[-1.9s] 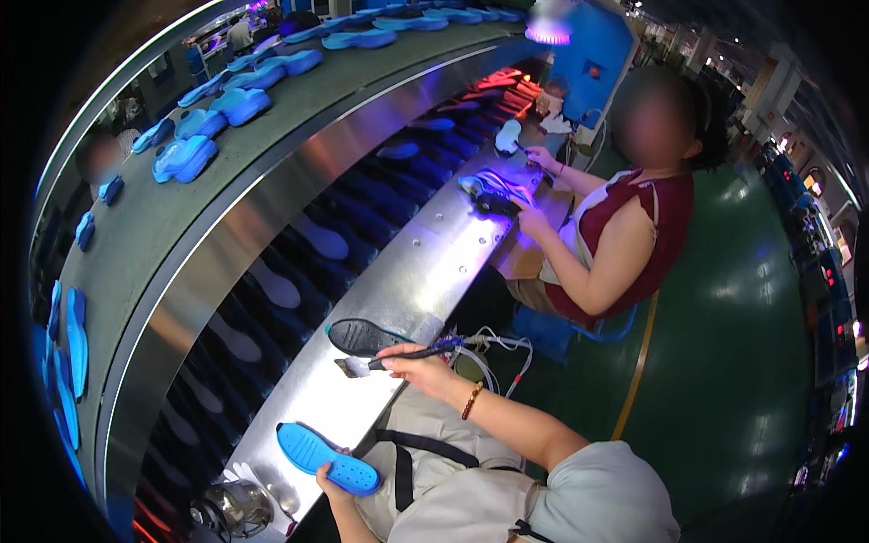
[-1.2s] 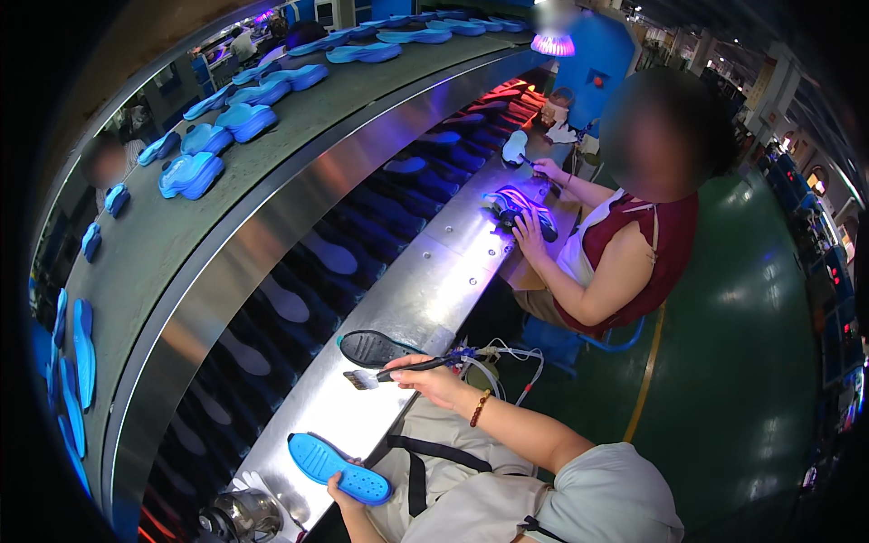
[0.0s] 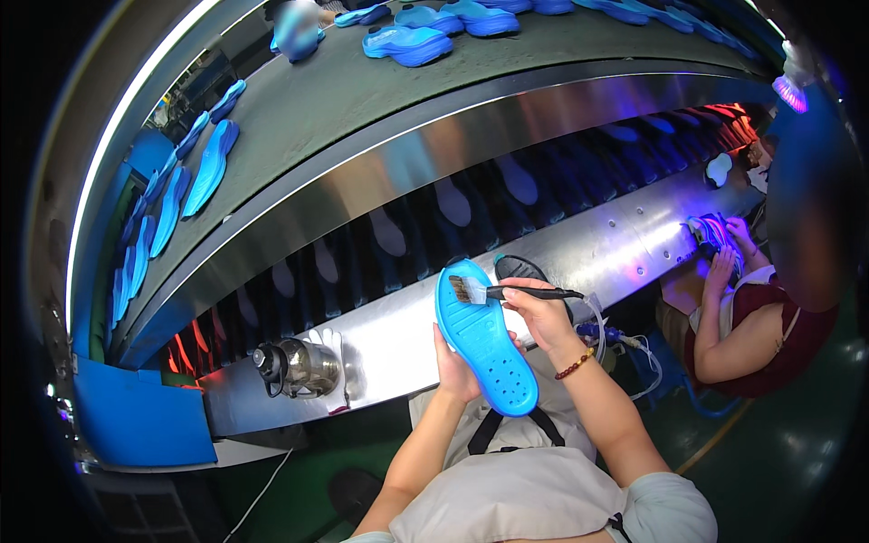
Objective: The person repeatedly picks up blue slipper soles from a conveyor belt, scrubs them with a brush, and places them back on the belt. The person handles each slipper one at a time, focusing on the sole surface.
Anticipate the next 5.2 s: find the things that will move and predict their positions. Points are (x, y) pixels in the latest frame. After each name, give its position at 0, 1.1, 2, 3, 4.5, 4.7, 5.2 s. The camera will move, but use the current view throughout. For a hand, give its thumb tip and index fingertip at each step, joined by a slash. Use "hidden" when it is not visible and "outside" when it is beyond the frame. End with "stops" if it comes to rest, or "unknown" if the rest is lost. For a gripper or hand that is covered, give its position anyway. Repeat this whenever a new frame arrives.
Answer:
black-handled brush with tube: (509, 291) (512, 307) (508, 327) (529, 376) (548, 377) (533, 367) (506, 340)
blue slipper sole: (483, 339) (484, 336) (455, 338) (384, 307) (470, 356) (461, 351) (456, 340)
left hand: (429, 325)/(501, 316) (424, 314)/(482, 294) (390, 326)/(451, 298) (314, 329)/(386, 267) (417, 340)/(452, 343) (393, 339)/(431, 339) (397, 318)/(461, 301)
right hand: (508, 293)/(501, 282) (498, 313)/(494, 296) (490, 359)/(476, 343) (518, 387)/(504, 372) (537, 390)/(519, 380) (532, 383)/(518, 369) (492, 353)/(489, 338)

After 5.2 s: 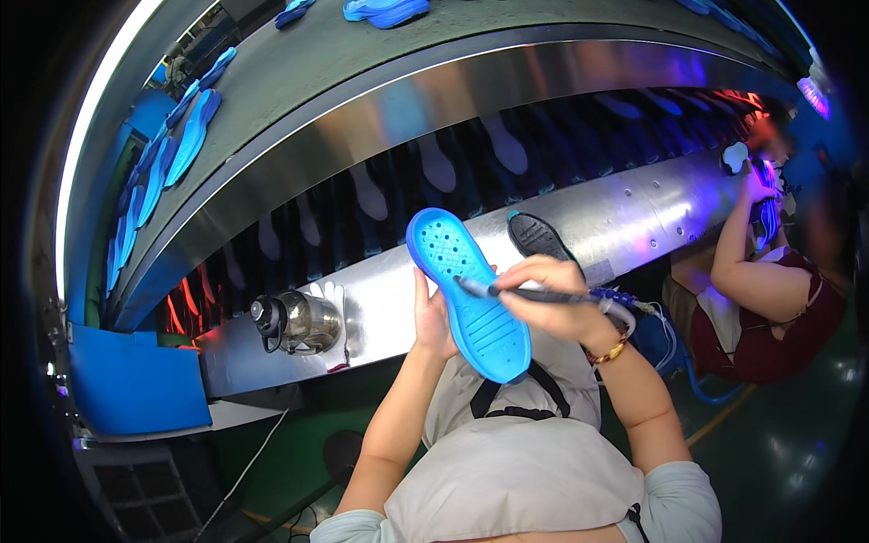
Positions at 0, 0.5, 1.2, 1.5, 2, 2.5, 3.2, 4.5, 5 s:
black-handled brush with tube: (523, 293) (516, 371) (532, 329) (518, 354) (508, 360) (521, 394) (552, 345) (533, 258) (518, 335)
blue slipper sole: (467, 295) (438, 287) (408, 266) (438, 238) (429, 223) (456, 224) (488, 320) (479, 285) (460, 270)
left hand: (406, 270)/(473, 255) (381, 272)/(445, 243) (336, 252)/(414, 215) (383, 280)/(439, 241) (374, 268)/(427, 228) (397, 255)/(446, 236) (454, 295)/(478, 305) (435, 285)/(474, 275) (409, 281)/(448, 270)
right hand: (508, 306)/(505, 291) (497, 364)/(488, 350) (533, 343)/(523, 324) (506, 357)/(495, 338) (498, 359)/(485, 338) (504, 399)/(490, 389) (552, 350)/(532, 348) (519, 257)/(517, 243) (506, 343)/(493, 329)

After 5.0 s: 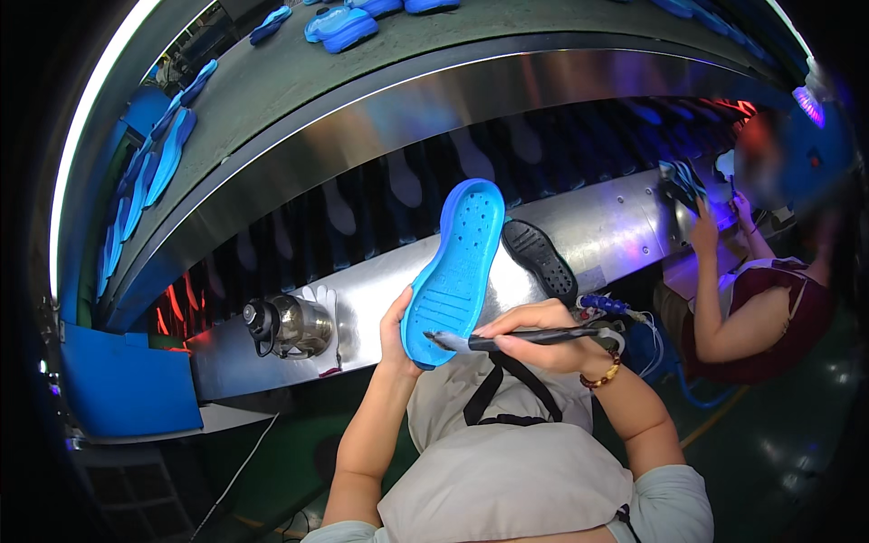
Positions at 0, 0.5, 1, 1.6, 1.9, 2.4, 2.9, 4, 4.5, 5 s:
black-handled brush with tube: (513, 339) (495, 338) (502, 342) (497, 316) (544, 303) (546, 214) (505, 146) (504, 149) (500, 148) (582, 245)
blue slipper sole: (455, 274) (449, 270) (460, 267) (455, 279) (438, 268) (214, 116) stops
blue slipper sole: (341, 27) (341, 27) (341, 27) (341, 27) (341, 27) (341, 27) (341, 27) outside (313, 34) (281, 138)
left hand: (405, 285)/(442, 275) (403, 286)/(444, 271) (414, 283)/(452, 271) (422, 289)/(455, 280) (394, 287)/(423, 271) (190, 163)/(224, 118) (410, 18)/outside outside (340, 26)/(316, 13) (246, 218)/(253, 203)
right hand: (502, 346)/(489, 333) (502, 353)/(489, 340) (495, 338)/(491, 327) (492, 306)/(489, 299) (561, 290)/(545, 293) (540, 204)/(550, 157) (492, 138)/(505, 81) (491, 129)/(490, 83) (493, 127)/(494, 78) (581, 235)/(570, 235)

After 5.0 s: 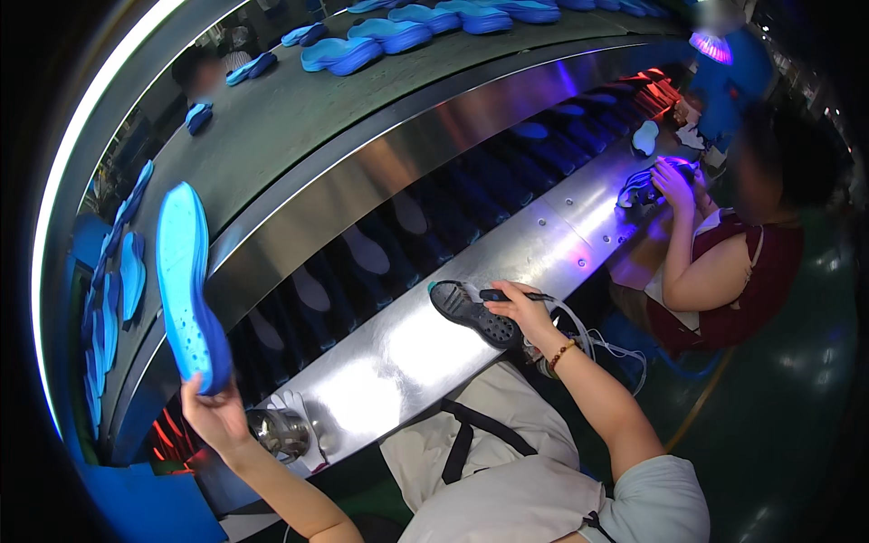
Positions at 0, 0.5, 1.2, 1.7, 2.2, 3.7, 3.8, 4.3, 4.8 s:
black-handled brush with tube: (505, 295) (483, 332) (449, 314) (441, 399) (444, 393) (453, 400) (443, 376) (422, 396) (434, 405)
blue slipper sole: (190, 288) (414, 373) (436, 371) (385, 359) (420, 376) (315, 375) (320, 375) (300, 356) (322, 349)
left hand: (185, 378)/(187, 359) (363, 374)/(424, 355) (380, 366)/(438, 341) (337, 361)/(385, 334) (356, 370)/(410, 341) (274, 403)/(325, 347) (277, 400)/(325, 346) (294, 427)/(323, 353) (309, 405)/(337, 360)
right hand: (499, 286)/(490, 287) (482, 332)/(472, 323) (435, 320)/(432, 312) (434, 405)/(427, 395) (425, 406)/(412, 392) (434, 424)/(415, 412) (428, 406)/(412, 394) (402, 416)/(391, 402) (419, 417)/(404, 405)

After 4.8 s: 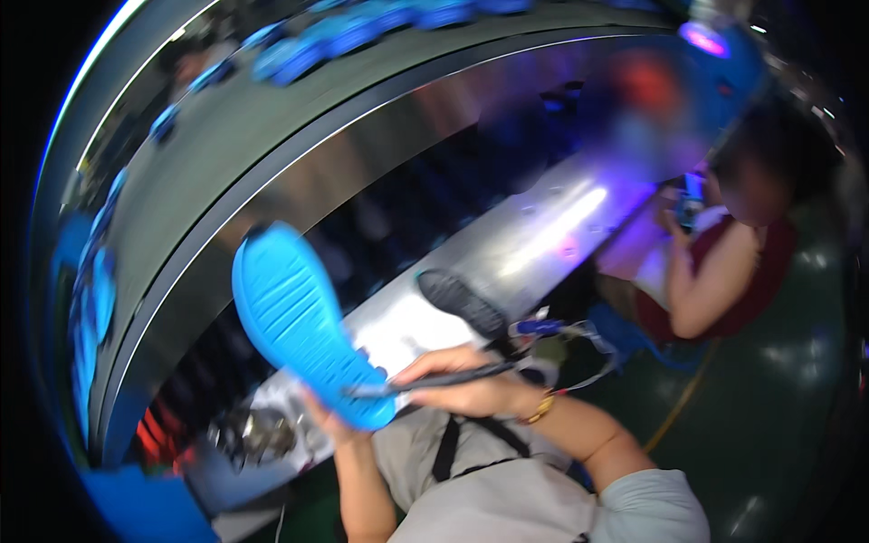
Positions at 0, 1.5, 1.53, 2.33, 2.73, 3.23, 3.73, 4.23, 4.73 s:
black-handled brush with tube: (432, 381) (468, 421) (462, 416) (475, 418) (407, 377) (430, 451) (451, 431) (429, 425) (427, 419)
blue slipper sole: (310, 330) (387, 367) (389, 372) (351, 387) (375, 378) (338, 383) (305, 380) (300, 345) (300, 332)
left hand: (296, 387)/(325, 339) (351, 376)/(386, 367) (351, 378)/(388, 369) (277, 383)/(322, 365) (313, 369)/(366, 332) (285, 384)/(327, 334) (242, 387)/(290, 328) (280, 394)/(315, 335) (277, 379)/(309, 330)
right hand: (416, 395)/(399, 382) (455, 430)/(432, 430) (448, 427)/(425, 426) (469, 433)/(447, 423) (405, 386)/(396, 377) (417, 452)/(400, 448) (444, 439)/(421, 435) (422, 430)/(402, 416) (418, 440)/(395, 429)

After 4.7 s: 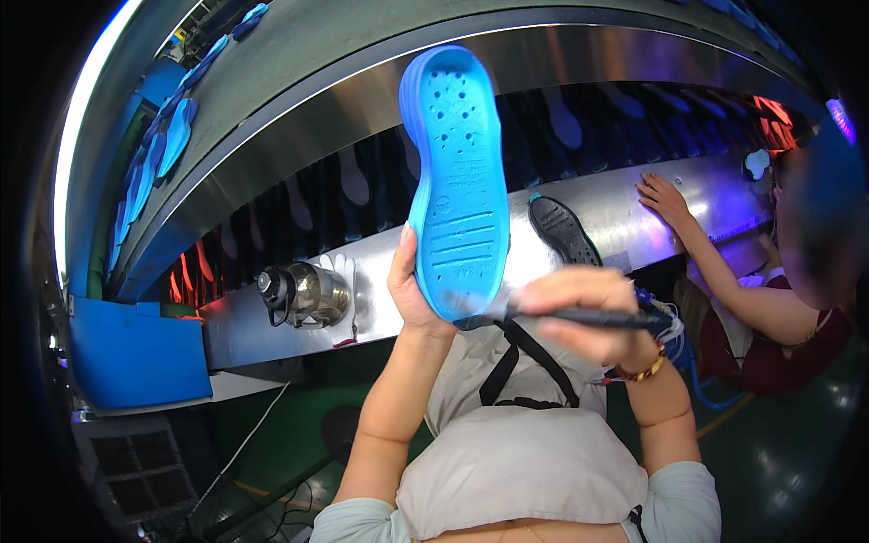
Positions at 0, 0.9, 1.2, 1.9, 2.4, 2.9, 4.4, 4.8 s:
black-handled brush with tube: (557, 312) (559, 344) (595, 297) (530, 291) (574, 261) (594, 270) (585, 264) (577, 249)
blue slipper sole: (456, 185) (511, 282) (495, 269) (487, 251) (225, 80) (212, 84) stops
blue slipper sole: hidden hidden hidden outside outside outside (474, 295) (515, 274)
left hand: (401, 225)/(454, 192) (483, 248)/(506, 264) (458, 247)/(489, 255) (455, 252)/(487, 247) (195, 140)/(230, 92) outside (465, 312)/(490, 293) (447, 251)/(532, 250)
right hand: (535, 332)/(523, 310) (573, 345)/(551, 349) (588, 316)/(571, 299) (512, 293)/(513, 270) (608, 252)/(582, 248) (586, 270)/(581, 258) (585, 261)/(577, 252) (581, 253)/(571, 238)

